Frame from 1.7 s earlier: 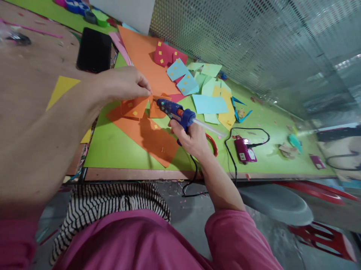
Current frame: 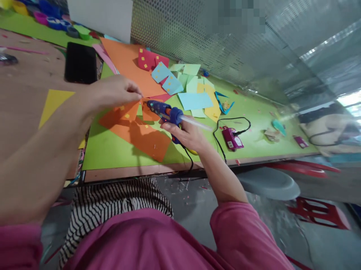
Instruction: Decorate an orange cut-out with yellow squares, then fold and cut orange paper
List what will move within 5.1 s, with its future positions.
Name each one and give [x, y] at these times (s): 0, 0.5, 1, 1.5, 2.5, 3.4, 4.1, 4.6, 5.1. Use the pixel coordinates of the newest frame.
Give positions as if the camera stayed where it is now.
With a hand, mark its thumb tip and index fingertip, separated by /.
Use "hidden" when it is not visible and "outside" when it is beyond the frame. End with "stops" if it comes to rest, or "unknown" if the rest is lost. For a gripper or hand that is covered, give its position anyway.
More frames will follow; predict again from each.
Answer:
orange paper cut-out: [138, 112] [140, 111] [135, 107] [128, 100] [131, 101] [132, 104] [134, 105] stops
blue hot glue gun: [168, 113] [165, 115] [194, 130] [193, 140] stops
left hand: [141, 98]/[139, 101] [141, 98]/[140, 102] [136, 95]/[133, 98] [130, 88]/[124, 93] [130, 89]/[127, 91] [133, 91]/[132, 94] [133, 92]/[133, 95] [133, 93]/[133, 96] [134, 95]/[134, 98]
right hand: [158, 123]/[163, 127] [157, 124]/[161, 127] [188, 140]/[194, 136] [197, 123]/[196, 121] [171, 112]/[168, 112] [161, 113]/[159, 112] [165, 111]/[162, 113] [160, 113]/[161, 114] [164, 106]/[164, 109]

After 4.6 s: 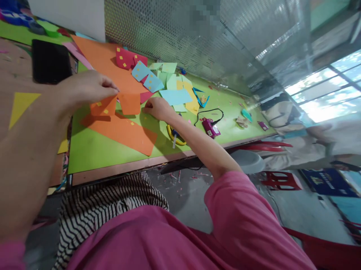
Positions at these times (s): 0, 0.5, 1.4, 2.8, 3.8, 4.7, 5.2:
orange paper cut-out: [117, 104] [118, 106] [121, 112] [121, 108] [125, 107] [131, 104] [130, 102]
small yellow paper square: hidden [149, 102] [130, 98] hidden hidden [139, 97] [138, 94]
left hand: [115, 92]/[115, 95] [117, 94]/[116, 96] [123, 97]/[124, 100] [131, 100]/[124, 99] [131, 100]/[122, 103] [106, 54]/[107, 62] unknown
right hand: [144, 110]/[146, 111] [147, 102]/[148, 106] [130, 101]/[135, 101] [139, 106]/[145, 113] [144, 104]/[148, 105] [149, 102]/[156, 103] [153, 102]/[159, 102]

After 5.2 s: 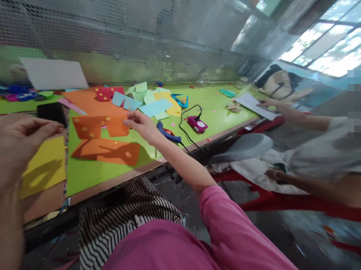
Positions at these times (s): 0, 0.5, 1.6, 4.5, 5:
orange paper cut-out: [102, 126] [109, 131] hidden hidden [88, 120]
small yellow paper square: [107, 119] [112, 124] hidden hidden [92, 111]
right hand: [122, 120]/[127, 119] [124, 122]/[130, 121] [154, 163]/[157, 150] [167, 134]/[164, 128] [101, 140]/[101, 140]

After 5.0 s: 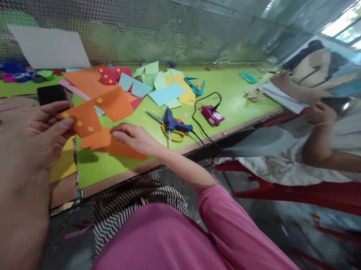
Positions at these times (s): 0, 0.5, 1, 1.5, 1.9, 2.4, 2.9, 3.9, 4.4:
orange paper cut-out: [96, 110] [101, 113] [106, 116] [112, 121] [120, 131] stops
blue hot glue gun: [172, 122] [172, 122] [172, 123] [175, 117] [152, 126] [147, 129] [141, 129] stops
small yellow paper square: [100, 100] [105, 103] [109, 107] [116, 112] [123, 124] hidden hidden hidden hidden
right hand: [110, 133]/[111, 133] [144, 117]/[139, 120] [181, 131]/[178, 120] [180, 122]/[167, 127] [156, 130]/[151, 137] [147, 135]/[149, 141] [141, 136]/[145, 137] [139, 137]/[146, 139] [139, 138]/[147, 139]

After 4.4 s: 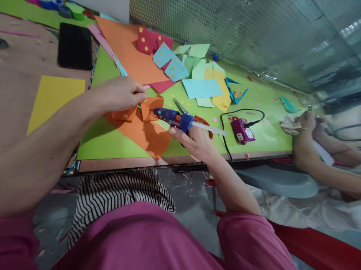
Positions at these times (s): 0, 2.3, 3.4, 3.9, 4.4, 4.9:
orange paper cut-out: [139, 110] hidden [128, 95] [128, 96] stops
blue hot glue gun: [176, 119] [201, 119] [201, 123] stops
right hand: [166, 126]/[169, 131] [190, 129]/[197, 130] [155, 113]/[150, 114] [156, 113]/[150, 113] [149, 117]/[144, 120] [153, 115]/[149, 119]

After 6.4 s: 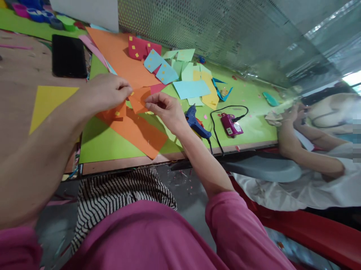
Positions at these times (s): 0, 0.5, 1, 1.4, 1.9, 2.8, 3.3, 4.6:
orange paper cut-out: [129, 103] [129, 105] [130, 105] [131, 105] [131, 105] [131, 108] [129, 113] [107, 69]
small yellow paper square: hidden hidden [135, 96] [135, 95] hidden hidden hidden [114, 58]
small yellow paper square: [147, 104] [145, 104] [143, 103] [142, 102] [142, 103] [142, 103] hidden [123, 73]
left hand: [130, 89]/[126, 99] [131, 90]/[126, 100] [132, 91]/[127, 102] [133, 91]/[129, 100] [140, 90]/[132, 98] [137, 98]/[135, 101] [140, 109]/[137, 105] [124, 77]/[108, 75]
right hand: [144, 104]/[145, 104] [146, 104]/[142, 104] [142, 102]/[138, 102] [147, 98]/[145, 99] [144, 115]/[140, 102] [156, 105]/[156, 99] [147, 107]/[151, 112] [189, 115]/[187, 107]

